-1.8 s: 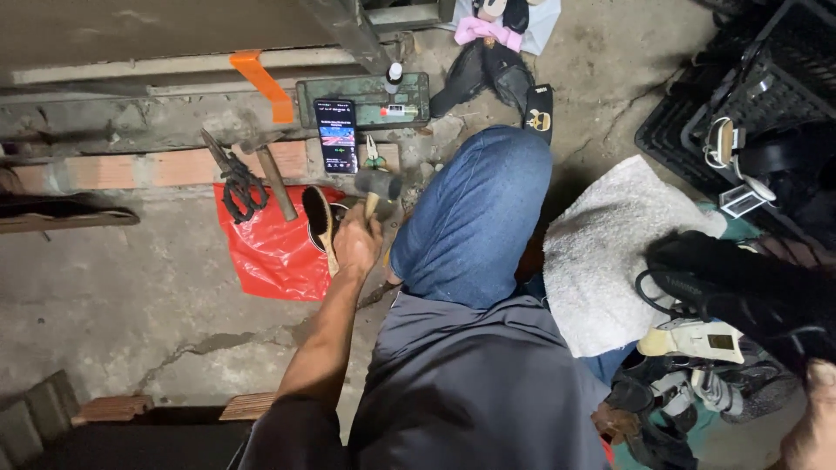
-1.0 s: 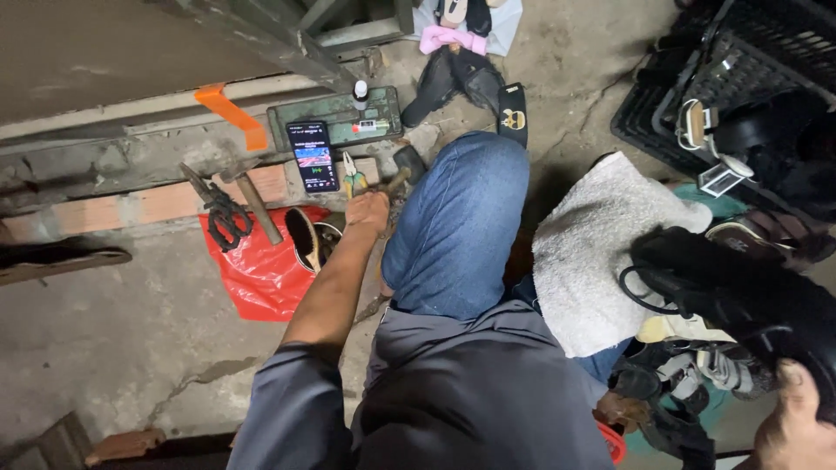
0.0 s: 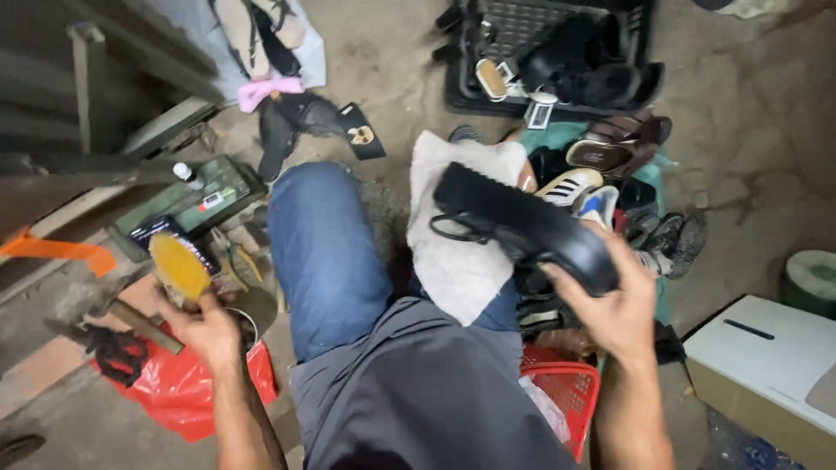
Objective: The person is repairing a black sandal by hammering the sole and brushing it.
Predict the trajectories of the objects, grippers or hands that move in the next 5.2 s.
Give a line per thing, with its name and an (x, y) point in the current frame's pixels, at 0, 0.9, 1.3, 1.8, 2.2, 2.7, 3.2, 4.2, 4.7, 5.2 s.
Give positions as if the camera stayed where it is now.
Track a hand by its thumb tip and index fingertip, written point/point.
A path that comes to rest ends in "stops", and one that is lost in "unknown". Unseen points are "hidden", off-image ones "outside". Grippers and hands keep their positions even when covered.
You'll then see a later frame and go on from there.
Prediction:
yellow wooden shoe brush: (180, 269) (475, 220) (449, 211) (497, 215) (495, 215) (518, 212) (508, 215) (570, 249) (553, 263) (493, 221)
black platform sandal: (522, 228) (528, 244) (516, 244) (523, 220) (527, 217) (532, 219) (529, 213) (499, 201) (503, 208) (506, 228)
left hand: (209, 286)/(167, 281) (464, 256)/(453, 202) (467, 249)/(453, 199) (479, 241)/(470, 200) (479, 234)/(470, 192) (504, 244)/(492, 203) (505, 272)/(501, 234) (546, 288)/(545, 235) (541, 304)/(542, 256) (493, 268)/(493, 225)
right hand: (549, 269)/(584, 221) (537, 286)/(561, 239) (536, 289)/(561, 242) (549, 272)/(560, 237) (560, 266)/(562, 253) (586, 257)/(558, 237) (600, 247)/(550, 238) (580, 240)/(540, 237) (584, 246)/(545, 237) (572, 243)/(534, 249)

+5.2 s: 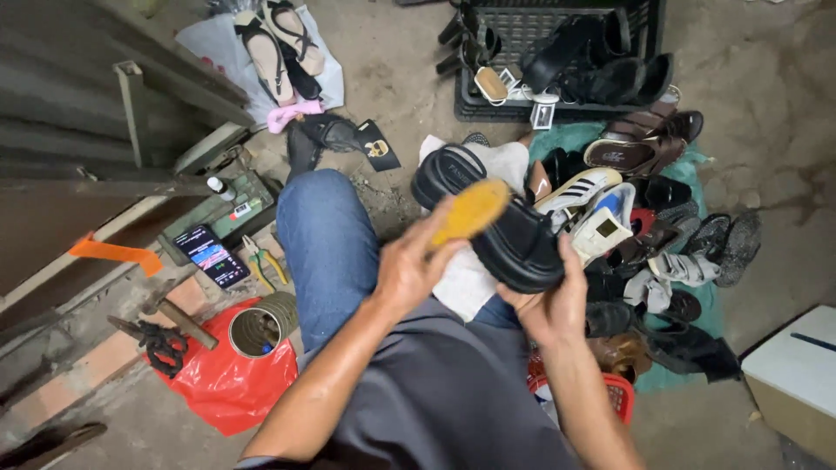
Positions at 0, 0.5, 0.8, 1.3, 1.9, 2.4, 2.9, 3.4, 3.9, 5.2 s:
yellow wooden shoe brush: (469, 213) (513, 289) (478, 220) (439, 182) (476, 211) (508, 178) (489, 220) (522, 268) (521, 256) (459, 162)
black platform sandal: (496, 225) (484, 203) (497, 218) (507, 225) (550, 256) (583, 247) (555, 276) (572, 291) (532, 278) (465, 158)
left hand: (477, 261)/(473, 218) (472, 293)/(477, 263) (464, 254)/(455, 212) (444, 219)/(429, 175) (456, 231)/(462, 206) (499, 197)/(490, 184) (490, 262)/(489, 219) (515, 296)/(509, 243) (516, 292)/(522, 246) (437, 209)/(427, 150)
right hand: (563, 238)/(525, 245) (544, 259)/(530, 265) (542, 258)/(528, 263) (555, 263)/(544, 266) (609, 258)/(611, 237) (607, 272)/(649, 232) (581, 312)/(615, 278) (607, 328)/(636, 275) (527, 298)/(553, 257) (458, 217)/(489, 157)

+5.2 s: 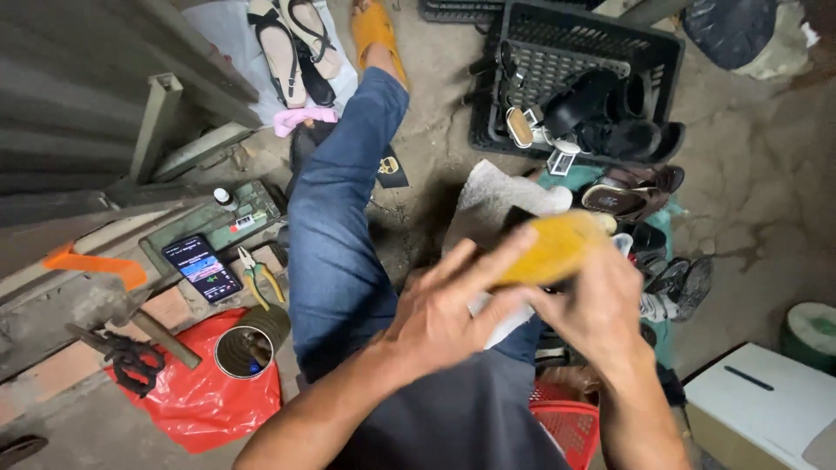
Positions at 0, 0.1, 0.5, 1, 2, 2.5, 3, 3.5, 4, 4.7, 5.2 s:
yellow wooden shoe brush: (546, 252) (573, 276) (532, 276) (548, 291) (534, 263) (555, 276) (657, 333) (565, 292) (528, 267) (571, 297) (502, 233)
black platform sandal: (525, 227) (537, 231) (559, 288) (561, 293) (571, 306) (552, 273) (613, 290) (610, 325) (593, 320) (598, 316) (598, 298)
left hand: (516, 292)/(514, 234) (535, 313)/(536, 250) (523, 313)/(531, 268) (520, 301)/(527, 257) (528, 291)/(530, 249) (536, 295)/(543, 252) (612, 359)/(634, 309) (546, 317)/(554, 276) (525, 302)/(534, 263) (545, 317)/(556, 275) (494, 267)/(496, 233)
right hand: (510, 282)/(552, 232) (530, 292)/(582, 239) (567, 342)/(620, 295) (574, 346)/(630, 305) (583, 360)/(623, 296) (542, 281)/(568, 246) (600, 312)/(673, 296) (622, 379)/(670, 337) (625, 377)/(652, 332) (619, 366)/(645, 319) (645, 344)/(671, 311)

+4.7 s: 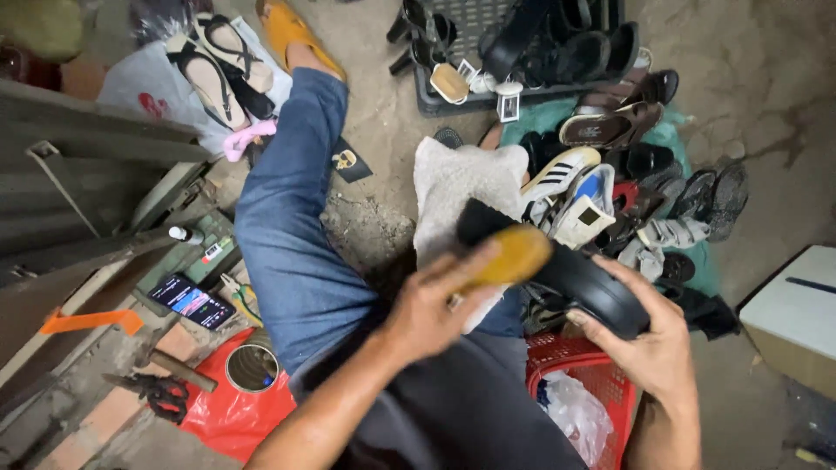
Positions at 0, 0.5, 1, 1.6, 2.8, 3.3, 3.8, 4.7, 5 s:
yellow wooden shoe brush: (502, 260) (428, 208) (257, 244) (261, 236) (233, 279) (246, 365) (229, 353) (236, 361) (236, 361)
black platform sandal: (559, 270) (565, 250) (644, 200) (626, 206) hidden hidden hidden hidden hidden
black platform sandal: (515, 37) (515, 37) (515, 37) (515, 37) hidden hidden (543, 98) (493, 174) (492, 174)
left hand: (481, 286)/(478, 241) (430, 245)/(423, 209) (275, 257)/(246, 241) (280, 242)/(247, 223) (250, 278)/(220, 284) (263, 370)/(251, 375) (262, 330)/(252, 332) (195, 313)/(151, 294) (174, 307)/(154, 298)
right hand: (574, 322)/(594, 265) (608, 290)/(637, 247) (684, 233)/(665, 231) (631, 262)/(604, 277) unknown

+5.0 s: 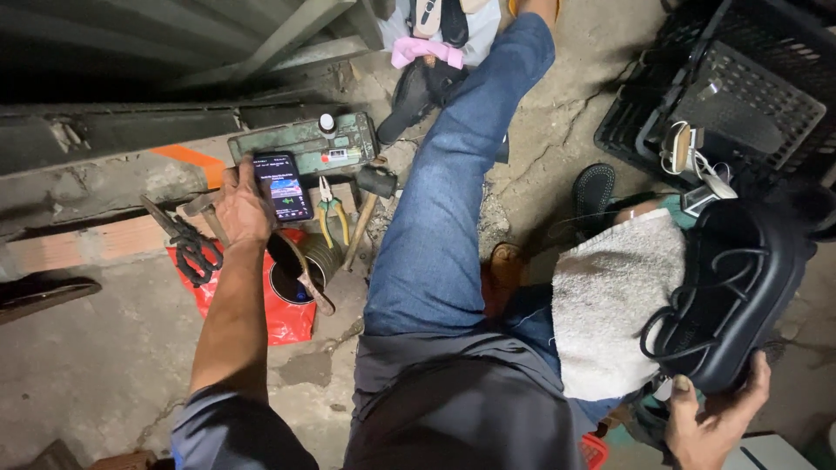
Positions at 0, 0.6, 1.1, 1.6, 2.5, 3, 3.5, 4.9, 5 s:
rubber mallet with wooden handle: (368, 202) (368, 202) (368, 202) (368, 202) (368, 202) (371, 203) (377, 199) (415, 256) (417, 259)
black platform sandal: (735, 298) (733, 294) (734, 293) (733, 291) (733, 289) (737, 291) (729, 297) (691, 302) (695, 309)
left hand: (266, 178)/(248, 155) (271, 172)/(254, 149) (277, 176)/(258, 164) (354, 223)/(353, 222) (362, 248)/(359, 242) (370, 235)/(356, 223) (373, 204)/(371, 215) (434, 314)/(416, 279) (436, 315)/(417, 282)
right hand: (686, 381)/(757, 356) (683, 378)/(755, 353) (684, 376)/(755, 353) (685, 376)/(757, 352) (688, 374)/(757, 350) (687, 378)/(757, 352) (687, 367)/(751, 357) (665, 374)/(727, 365) (668, 376)/(730, 368)

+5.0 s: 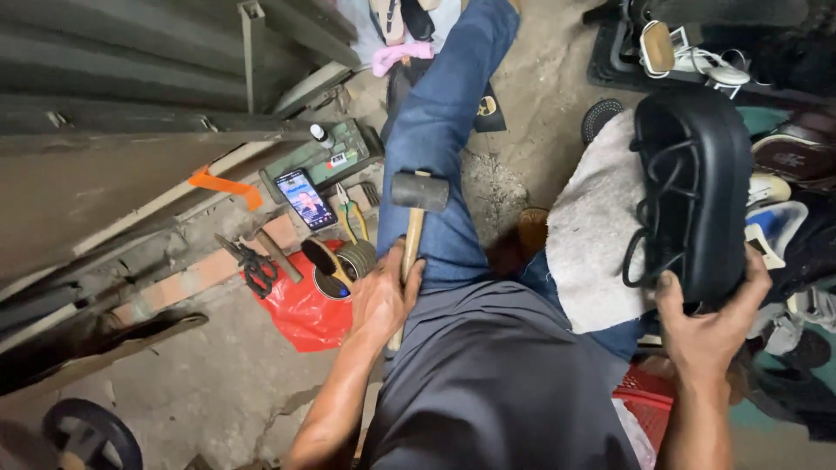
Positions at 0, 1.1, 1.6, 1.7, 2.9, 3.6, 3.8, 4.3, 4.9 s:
rubber mallet with wooden handle: (415, 228) (418, 245) (418, 245) (418, 245) (419, 232) (577, 255) (588, 238) (609, 287) (651, 221)
black platform sandal: (692, 198) (706, 195) (705, 194) (702, 193) (698, 188) (646, 186) (639, 176) (638, 178) (650, 171)
left hand: (420, 264)/(401, 239) (297, 193)/(277, 183) (276, 182)/(275, 186) (275, 186)/(274, 187) (426, 231)/(397, 224) (564, 270)/(568, 245) (603, 263)/(604, 253) (636, 287)/(655, 261) (628, 253)/(632, 213)
right hand: (668, 274)/(739, 247) (672, 280)/(744, 254) (669, 278)/(739, 255) (667, 275)/(736, 250) (666, 269)/(736, 251) (641, 258)/(707, 224) (637, 261)/(705, 217) (640, 257)/(693, 217) (638, 265)/(708, 214)

